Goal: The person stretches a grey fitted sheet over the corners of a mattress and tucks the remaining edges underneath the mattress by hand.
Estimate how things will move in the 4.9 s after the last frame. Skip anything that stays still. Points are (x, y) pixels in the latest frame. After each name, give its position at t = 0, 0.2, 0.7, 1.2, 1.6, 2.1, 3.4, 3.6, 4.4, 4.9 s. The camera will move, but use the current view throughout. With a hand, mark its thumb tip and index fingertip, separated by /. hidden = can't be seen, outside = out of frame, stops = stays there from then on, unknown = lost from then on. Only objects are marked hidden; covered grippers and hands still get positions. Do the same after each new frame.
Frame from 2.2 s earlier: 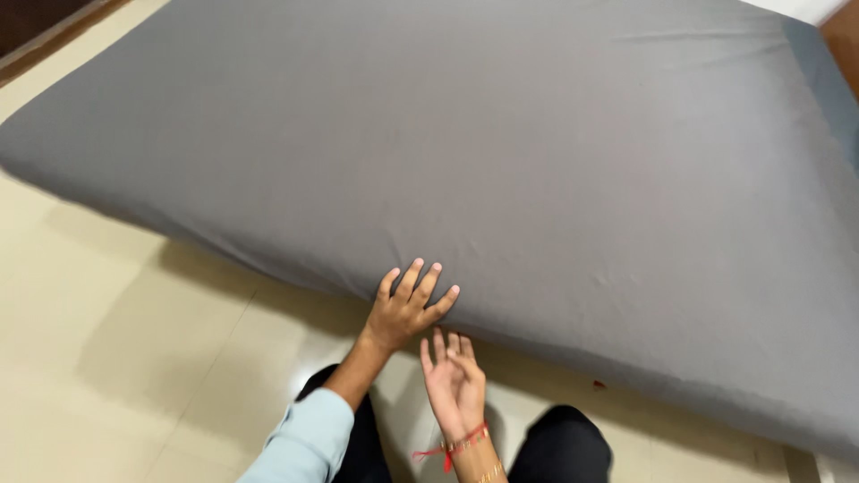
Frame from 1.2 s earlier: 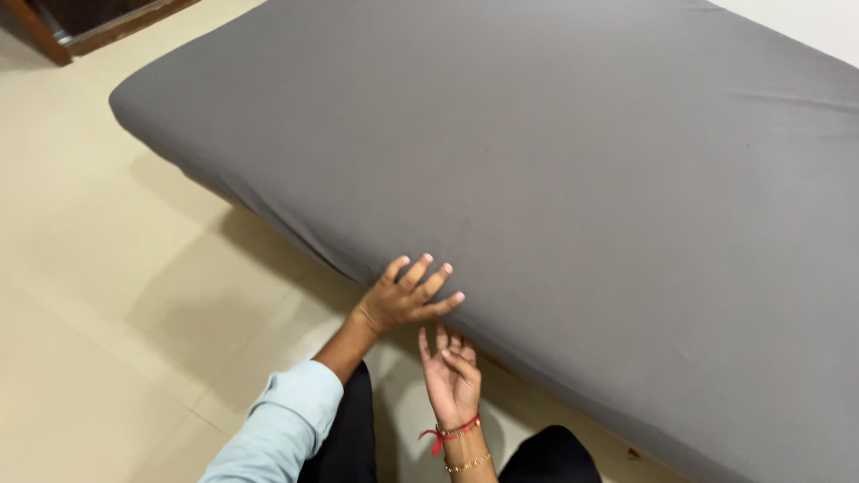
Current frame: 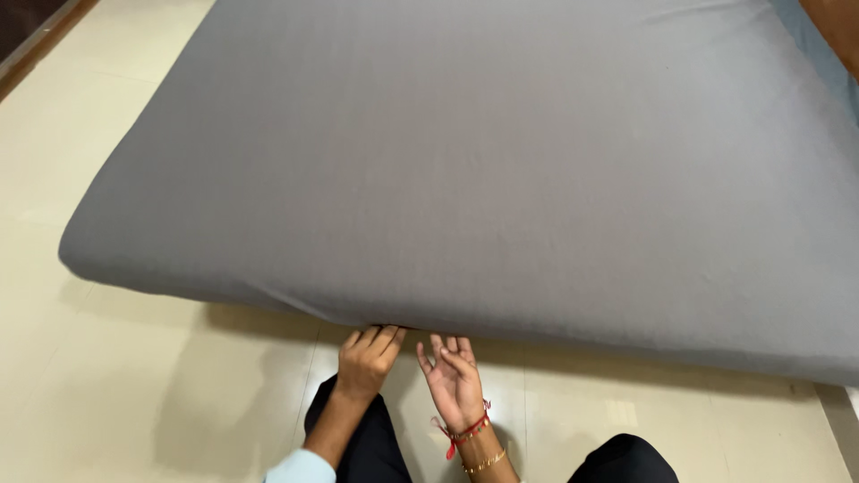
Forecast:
grey fitted sheet: (470, 168) (471, 152) (479, 123) (484, 122) (475, 122) (472, 120) (477, 108) (461, 104) (446, 94) (433, 79)
left hand: (393, 334)/(399, 324) (365, 308)/(359, 299) (345, 253)/(349, 243) (352, 257)/(355, 256) (338, 256)/(334, 249) (358, 219)/(335, 222) (297, 228)/(294, 226) (298, 232)/(299, 231) (267, 235)/(274, 238) (246, 217)/(251, 213)
right hand: (442, 349)/(453, 333) (449, 332)/(455, 311) (433, 281)/(438, 262) (423, 276)/(434, 278) (429, 280)/(431, 275) (429, 264)/(431, 256) (409, 260)/(411, 247) (410, 256)/(411, 243) (385, 263)/(386, 248) (357, 240)/(359, 225)

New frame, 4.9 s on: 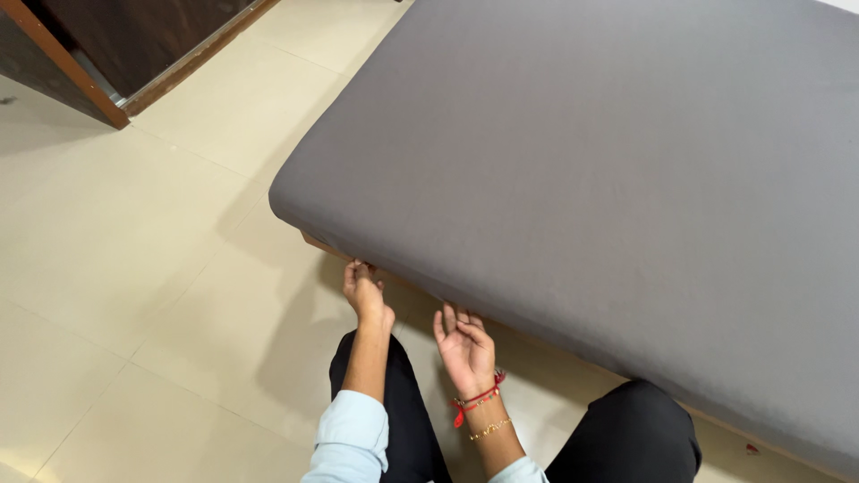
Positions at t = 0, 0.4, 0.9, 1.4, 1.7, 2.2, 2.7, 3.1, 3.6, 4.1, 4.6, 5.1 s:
grey fitted sheet: (597, 174) (590, 169) (593, 163) (594, 169) (597, 170) (608, 180) (591, 179) (581, 173) (590, 179) (577, 181) (578, 191) (584, 194)
left hand: (359, 262)/(365, 260) (362, 256)/(363, 252) (359, 243)/(358, 238) (329, 226)/(332, 227) (305, 228)/(294, 223) (312, 220)/(310, 219) (281, 209)/(287, 210) (316, 242)/(299, 225) (298, 235)/(291, 237) (280, 258)/(272, 242) (313, 253)/(310, 252) (288, 246)/(288, 246)
right hand: (460, 323)/(467, 307) (443, 291)/(444, 283) (447, 288)/(443, 280) (434, 294)/(438, 280) (431, 294)/(431, 292) (461, 299)/(473, 269) (457, 304)/(458, 251) (445, 293)/(446, 249) (445, 311)/(461, 245) (462, 323)/(467, 263) (445, 323)/(471, 263) (471, 309)/(464, 272)

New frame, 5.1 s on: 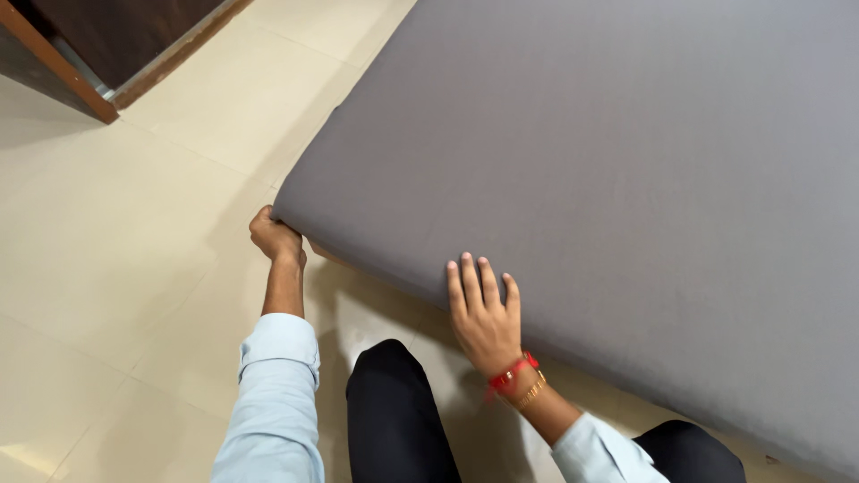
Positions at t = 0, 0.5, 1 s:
grey fitted sheet: (591, 181) (611, 177) (621, 185)
left hand: (284, 224)/(284, 224) (323, 202)/(287, 199) (316, 193)/(281, 179)

